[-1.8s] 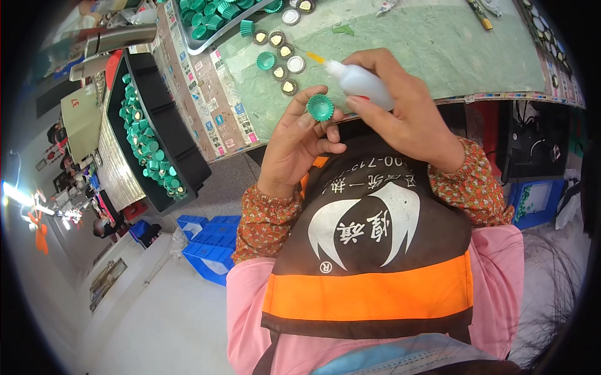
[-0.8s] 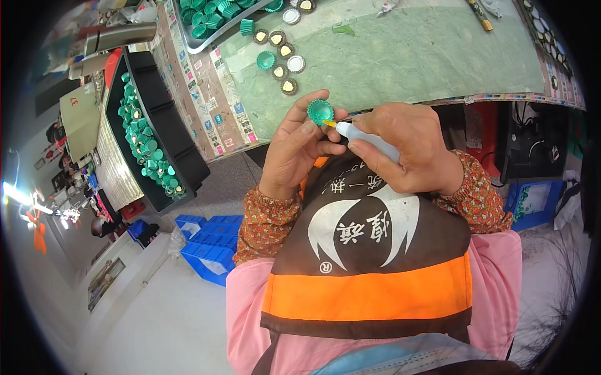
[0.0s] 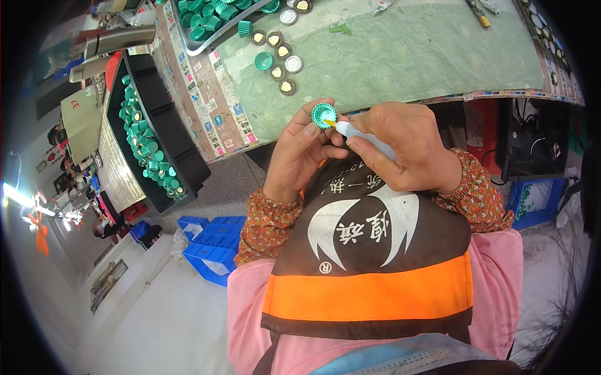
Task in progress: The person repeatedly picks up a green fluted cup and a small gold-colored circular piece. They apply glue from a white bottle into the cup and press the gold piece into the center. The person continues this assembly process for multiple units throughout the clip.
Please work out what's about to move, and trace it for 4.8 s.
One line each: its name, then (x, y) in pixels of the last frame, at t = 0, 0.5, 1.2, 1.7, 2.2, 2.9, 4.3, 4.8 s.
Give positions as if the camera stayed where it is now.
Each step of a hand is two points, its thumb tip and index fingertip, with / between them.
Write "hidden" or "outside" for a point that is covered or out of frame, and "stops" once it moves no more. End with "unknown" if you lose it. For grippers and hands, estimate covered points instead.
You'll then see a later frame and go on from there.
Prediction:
white glue bottle with yellow nozzle: (368, 140) (383, 104) (435, 25) (427, 15) (434, 23) stops
green fluted cup: (324, 115) (312, 116) (293, 108) (270, 100) (260, 104) (287, 110) (315, 121) (318, 121)
round brown piece with gold center: (283, 52) (283, 52) (283, 52) (283, 52) (283, 51) (353, 71) (319, 120) (321, 121)
left hand: (313, 122)/(329, 101) (302, 122)/(310, 104) (301, 119)/(283, 99) (273, 113)/(265, 85) (262, 117)/(254, 89) (277, 121)/(287, 94) (303, 125)/(318, 103) (304, 125)/(319, 103)
right hand: (356, 144)/(361, 126) (373, 111)/(382, 94) (437, 26)/(434, 8) (432, 11)/outside (290, 53)/(292, 40) (365, 62)/(363, 54) (335, 137)/(328, 111) (335, 138)/(333, 114)

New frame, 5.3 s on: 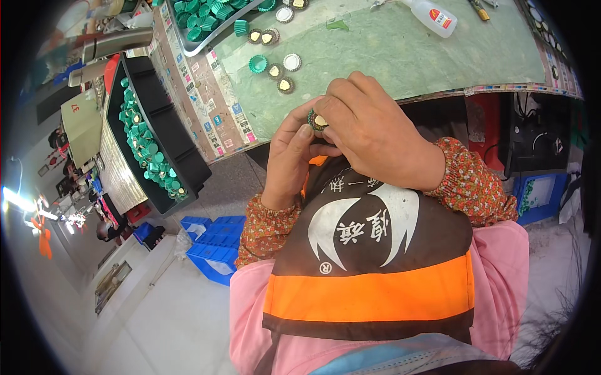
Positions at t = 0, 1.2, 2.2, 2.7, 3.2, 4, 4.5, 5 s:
white glue bottle with yellow nozzle: (433, 17) (433, 17) (433, 17) (433, 17) (429, 15) (378, 53) (351, 77) (378, 92)
green fluted cup: (257, 64) (257, 64) (257, 64) (257, 64) (257, 64) (318, 91) (329, 101) (304, 100)
round brown piece with gold center: (320, 120) (319, 126) (324, 130) (308, 121) hidden hidden hidden hidden
left hand: (309, 126)/(320, 102) (316, 129)/(317, 115) (319, 128)/(322, 116) (303, 122)/(309, 112) (197, 101)/(193, 87) (320, 97)/(318, 78) (341, 117)/(328, 83) (289, 110)/(310, 80)
right hand: (335, 133)/(326, 115) (327, 131)/(334, 123) (332, 124)/(337, 127) (330, 114)/(335, 118) (426, 16)/outside (365, 73)/(360, 45) (340, 90)/(343, 72) (363, 107)/(361, 72)

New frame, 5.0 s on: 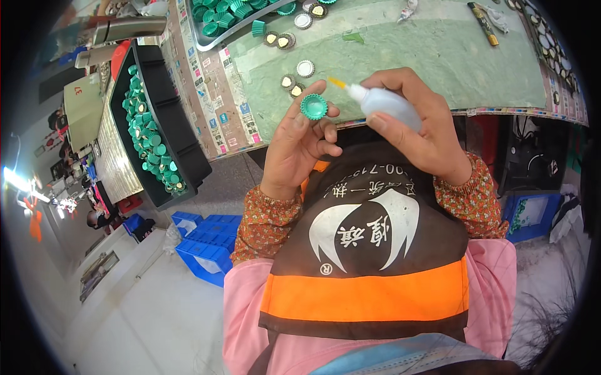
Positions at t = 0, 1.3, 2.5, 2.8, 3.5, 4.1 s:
white glue bottle with yellow nozzle: (388, 107) (377, 140) (370, 138) (372, 139) (384, 129) (450, 41)
green fluted cup: (315, 107) (327, 118) (320, 124) (314, 122) (313, 125) (298, 112)
left hand: (300, 115)/(321, 88) (312, 124)/(331, 102) (314, 129)/(315, 116) (317, 133)/(308, 110) (318, 136)/(303, 113) (281, 116)/(293, 90)
right hand: (373, 120)/(375, 86) (361, 143)/(369, 128) (356, 141)/(366, 124) (358, 142)/(370, 123) (366, 139)/(375, 117) (444, 42)/(447, 27)

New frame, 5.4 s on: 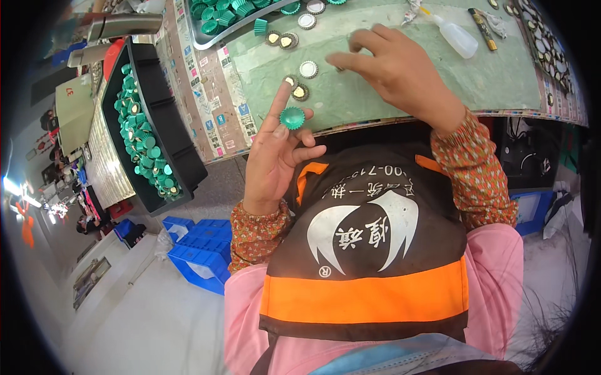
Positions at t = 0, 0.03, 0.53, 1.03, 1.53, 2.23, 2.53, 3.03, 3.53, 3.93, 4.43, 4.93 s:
green fluted cup: (292, 118) (293, 118) (307, 117) (313, 119) (316, 121) (325, 130) (329, 133) (332, 132) (334, 132) (331, 133) hidden hidden
round brown piece with gold center: (340, 64) (342, 64) (366, 76) (368, 80) (349, 109) (336, 132) (333, 134) (334, 133) (334, 136) (332, 134) hidden hidden
left hand: (286, 124)/(285, 91) (287, 124)/(287, 91) (293, 121)/(309, 98) (300, 124)/(310, 100) (296, 123)/(321, 106) (309, 125)/(334, 115) (314, 125)/(337, 115) (328, 130)/(333, 114) (334, 135)/(333, 121) (329, 131)/(330, 123) (323, 131)/(325, 120) (141, 130)/(148, 105)
right hand: (366, 59)/(339, 50) (376, 68)/(345, 59) (379, 85)/(387, 71) (376, 88)/(374, 70) (361, 122)/(359, 99) (348, 145)/(348, 131) (348, 148)/(346, 132) (345, 143)/(346, 125) (344, 139)/(350, 133) (354, 120)/(355, 132) (338, 134)/(344, 131) (458, 42)/(466, 21)

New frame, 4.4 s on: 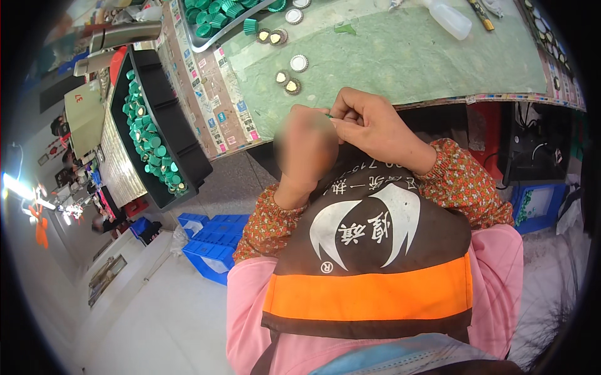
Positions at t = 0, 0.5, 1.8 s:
white glue bottle with yellow nozzle: (450, 20) (449, 18) (366, 80)
green fluted cup: (251, 27) (251, 27) (345, 103)
left hand: (319, 122)/(320, 112) (146, 129)/(152, 106) (349, 117)/(340, 86)
right hand: (333, 125)/(340, 122) (453, 24)/(459, 2) (350, 95)/(355, 80)

